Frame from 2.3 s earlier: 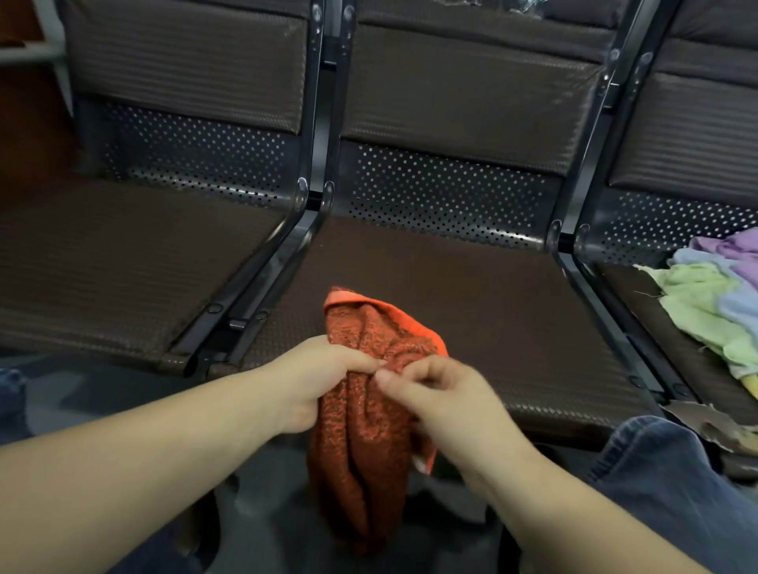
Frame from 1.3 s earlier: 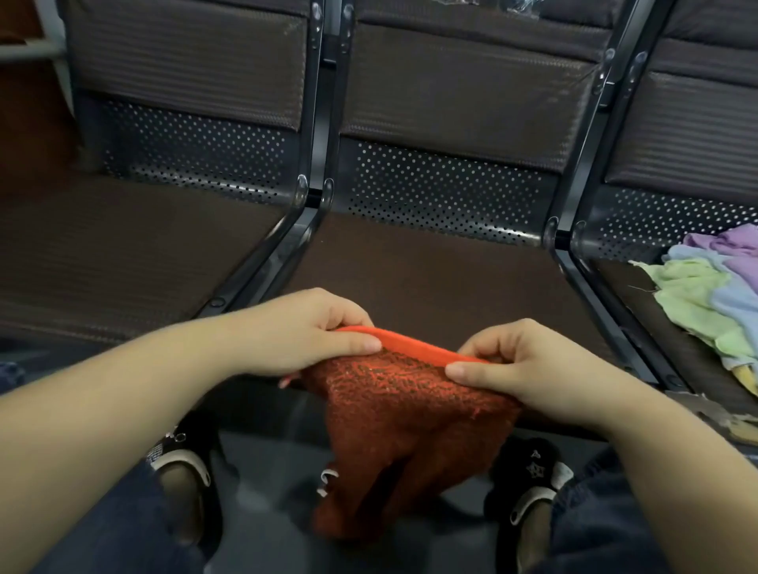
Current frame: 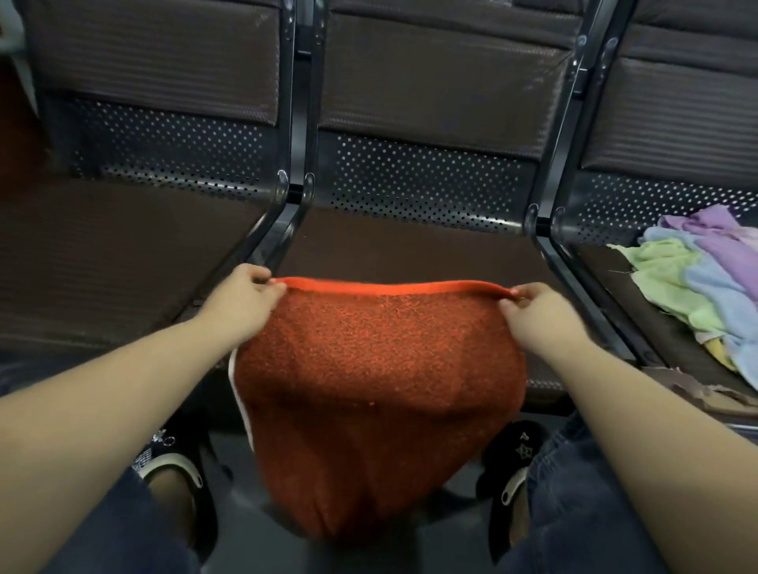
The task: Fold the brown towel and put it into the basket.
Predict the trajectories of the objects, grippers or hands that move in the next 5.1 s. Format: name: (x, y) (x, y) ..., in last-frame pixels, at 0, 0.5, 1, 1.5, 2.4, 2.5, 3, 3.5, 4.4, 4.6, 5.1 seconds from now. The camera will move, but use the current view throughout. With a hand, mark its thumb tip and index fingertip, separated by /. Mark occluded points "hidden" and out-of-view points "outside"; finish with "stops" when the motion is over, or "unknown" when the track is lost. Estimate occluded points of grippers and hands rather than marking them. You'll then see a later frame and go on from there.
orange-brown towel: (377, 396) (375, 397) (387, 371) (394, 339) (394, 327) (395, 332) (394, 350) (394, 350) (402, 347) (397, 344) (405, 350)
left hand: (285, 278)/(265, 269) (346, 327)/(287, 289) (358, 295)/(310, 262) (370, 247)/(334, 220) (385, 262)/(363, 240) (387, 286)/(365, 257) (296, 330)/(265, 320) (301, 308)/(298, 319) (259, 320)/(282, 310) (257, 329)/(272, 303) (272, 259)/(250, 271)
right hand: (500, 300)/(515, 290) (427, 335)/(481, 319) (429, 303)/(471, 286) (428, 257)/(460, 242) (413, 267)/(429, 240) (406, 281)/(422, 252) (480, 338)/(518, 312) (474, 345)/(496, 342) (542, 360)/(511, 344) (536, 387)/(509, 359) (563, 279)/(551, 299)

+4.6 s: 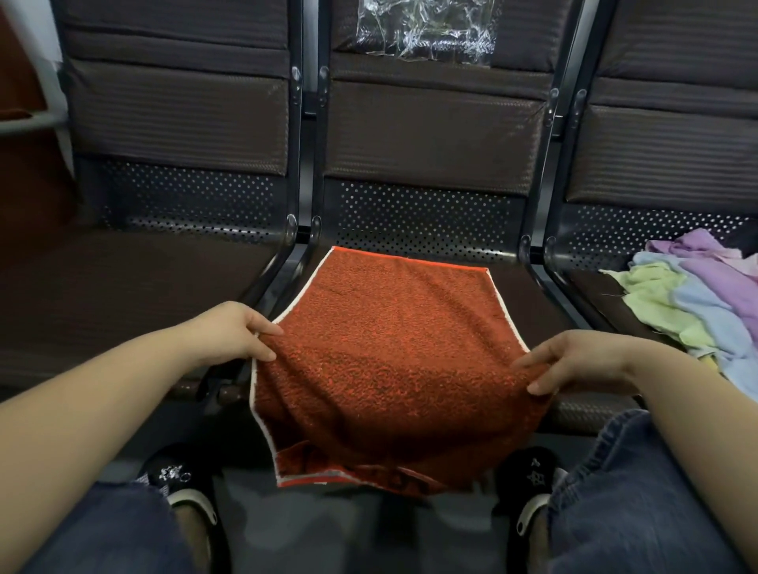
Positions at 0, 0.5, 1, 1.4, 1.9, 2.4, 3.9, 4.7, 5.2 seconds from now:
orange-brown towel: (403, 369) (410, 374) (404, 394) (382, 392) (382, 395) (396, 456) (407, 364) (398, 343) (393, 330)
left hand: (274, 360)/(287, 336) (289, 296)/(270, 307) (270, 309)/(263, 318) (303, 308)/(297, 314) (328, 299)/(325, 305) (299, 398)/(293, 408) (299, 262)/(302, 263) (366, 357)/(327, 325) (374, 346)/(334, 305)
right hand: (534, 405)/(509, 381) (550, 304)/(541, 323) (523, 306)/(522, 326) (421, 311)/(425, 323) (421, 301)/(427, 317) (456, 383)/(458, 404) (514, 275)/(511, 291) (420, 361)/(448, 331) (413, 349)/(442, 316)

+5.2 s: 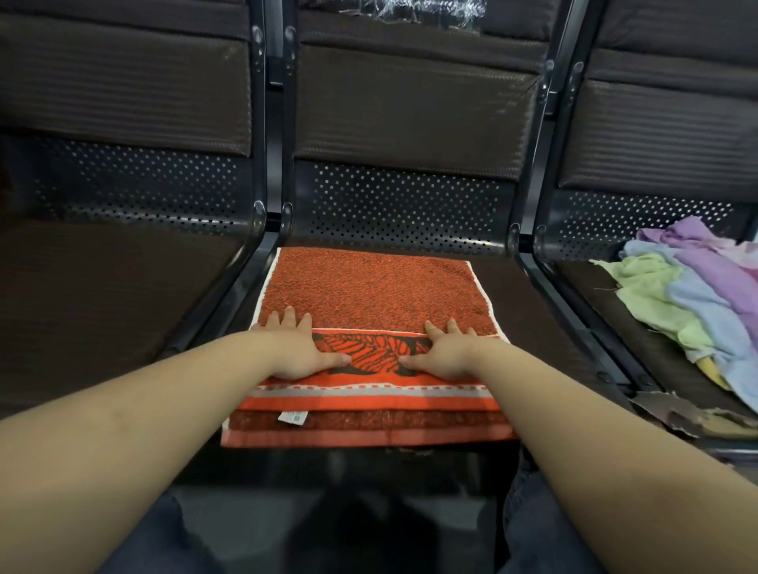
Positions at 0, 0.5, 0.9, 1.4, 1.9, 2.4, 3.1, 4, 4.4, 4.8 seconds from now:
orange-brown towel: (373, 337) (378, 336) (380, 342) (382, 344) (384, 342) (382, 350) (383, 350) (386, 355) (385, 356) (382, 337)
left hand: (351, 359)/(306, 310) (314, 365)/(291, 319) (248, 382)/(219, 374) (255, 378)/(231, 388) (235, 352)/(230, 359) (239, 416)/(228, 430) (246, 375)/(251, 381) (260, 399)/(268, 410) (236, 416)/(243, 431) (219, 376)/(247, 348)
right hand: (395, 360)/(428, 319) (424, 366)/(457, 327) (509, 394)/(531, 376) (509, 386)/(529, 394) (534, 352)/(543, 355) (536, 400)/(547, 404) (524, 390)/(532, 406) (525, 388)/(531, 401) (539, 399)/(540, 402) (584, 380)/(546, 338)

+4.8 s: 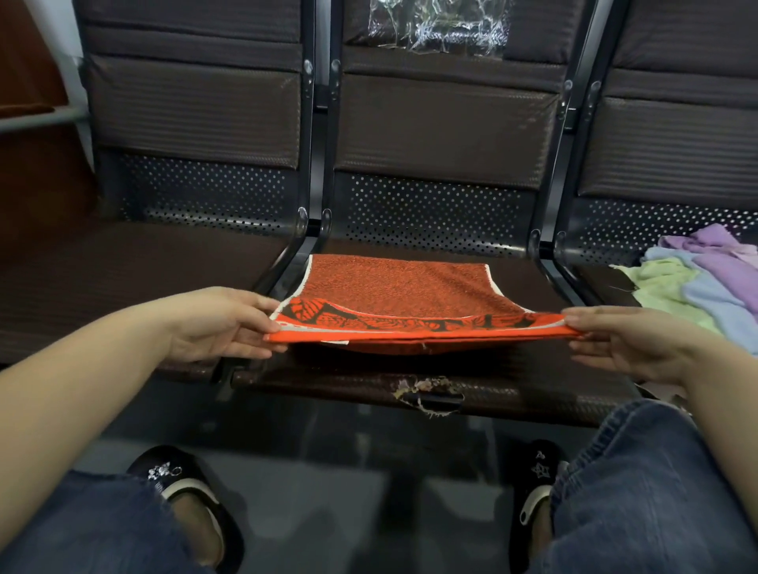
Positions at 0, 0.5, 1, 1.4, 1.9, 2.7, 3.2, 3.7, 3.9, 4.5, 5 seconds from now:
orange-brown towel: (410, 308) (400, 323) (401, 298) (398, 308) (401, 321) (391, 443) (406, 406) (411, 337) (407, 338) (407, 315) (410, 337)
left hand: (280, 334)/(301, 315) (237, 329)/(264, 336) (312, 262)/(329, 252) (344, 282)/(353, 273) (347, 308)/(360, 299) (251, 393)/(272, 404) (280, 325)/(297, 334) (295, 255)/(307, 239) (301, 238)/(310, 221) (304, 235)/(317, 223) (269, 323)/(306, 323)
right hand: (574, 338)/(551, 317) (593, 331)/(549, 347) (492, 269)/(489, 261) (455, 295)/(453, 292) (448, 311)/(444, 308) (547, 415)/(533, 426) (544, 349)/(539, 355) (532, 274)/(517, 255) (529, 254)/(518, 234) (532, 254)/(520, 235) (547, 356)/(529, 354)

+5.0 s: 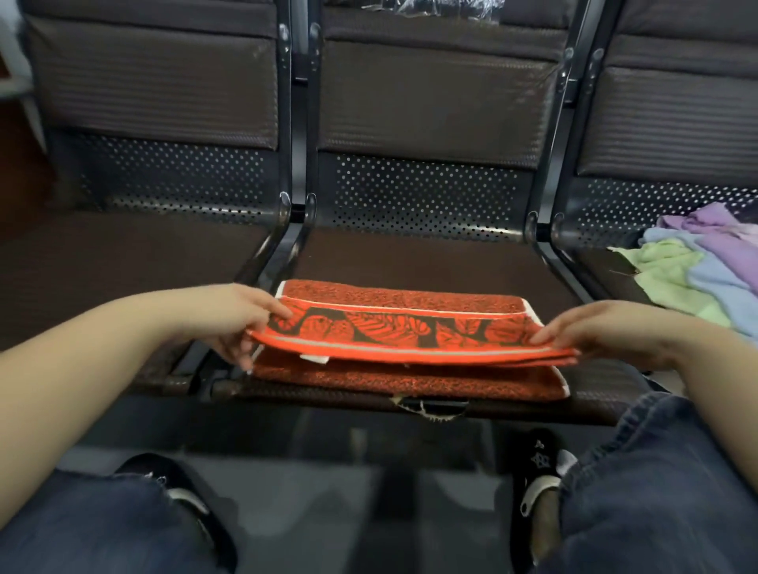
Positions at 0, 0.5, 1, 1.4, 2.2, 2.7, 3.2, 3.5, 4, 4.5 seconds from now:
orange-brown towel: (409, 337) (402, 339) (402, 337) (404, 341) (408, 340) (410, 338) (364, 351) (358, 320) (445, 296) (455, 346)
left hand: (250, 327)/(292, 325) (316, 321)/(305, 282) (398, 341)/(386, 301) (341, 320)/(322, 282) (257, 389)/(288, 336) (276, 367)/(282, 341) (309, 352)/(302, 354) (316, 246)/(324, 305) (395, 225)/(419, 260) (427, 297)/(417, 309)
right hand: (556, 352)/(537, 351) (467, 343)/(489, 312) (406, 332)/(418, 302) (478, 320)/(507, 301) (297, 371)/(311, 323) (281, 358)/(282, 330) (304, 381)/(317, 379) (382, 294)/(370, 305) (503, 255)/(501, 269) (498, 321)/(517, 335)

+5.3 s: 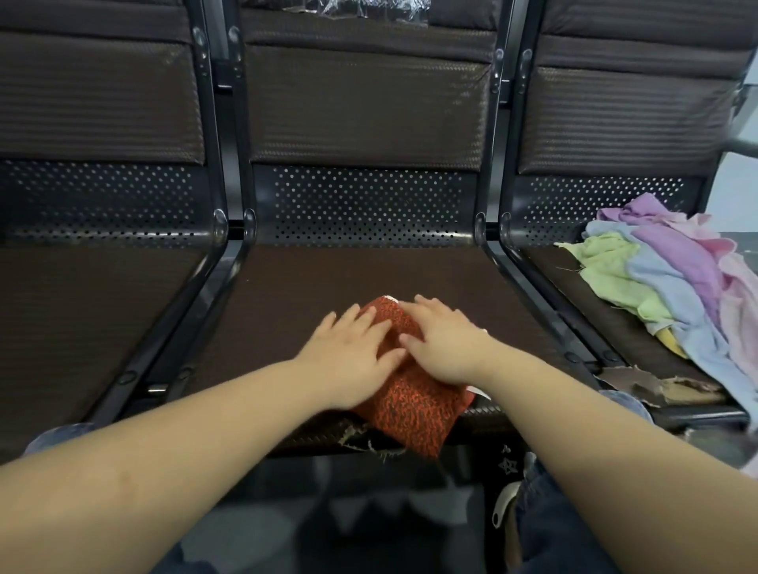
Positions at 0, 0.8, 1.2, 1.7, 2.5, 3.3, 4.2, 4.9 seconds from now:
orange-brown towel: (406, 379) (394, 376) (395, 380) (379, 361) (458, 331) outside outside outside
left hand: (402, 347)/(391, 312) (340, 351)/(328, 349) (334, 371)/(314, 393) (317, 357)/(324, 356) (375, 341)/(408, 284) outside outside outside
right hand: (397, 333)/(398, 296) (445, 362)/(479, 373) (423, 354)/(450, 349) (404, 329)/(417, 337) (531, 319)/(507, 256) outside outside outside

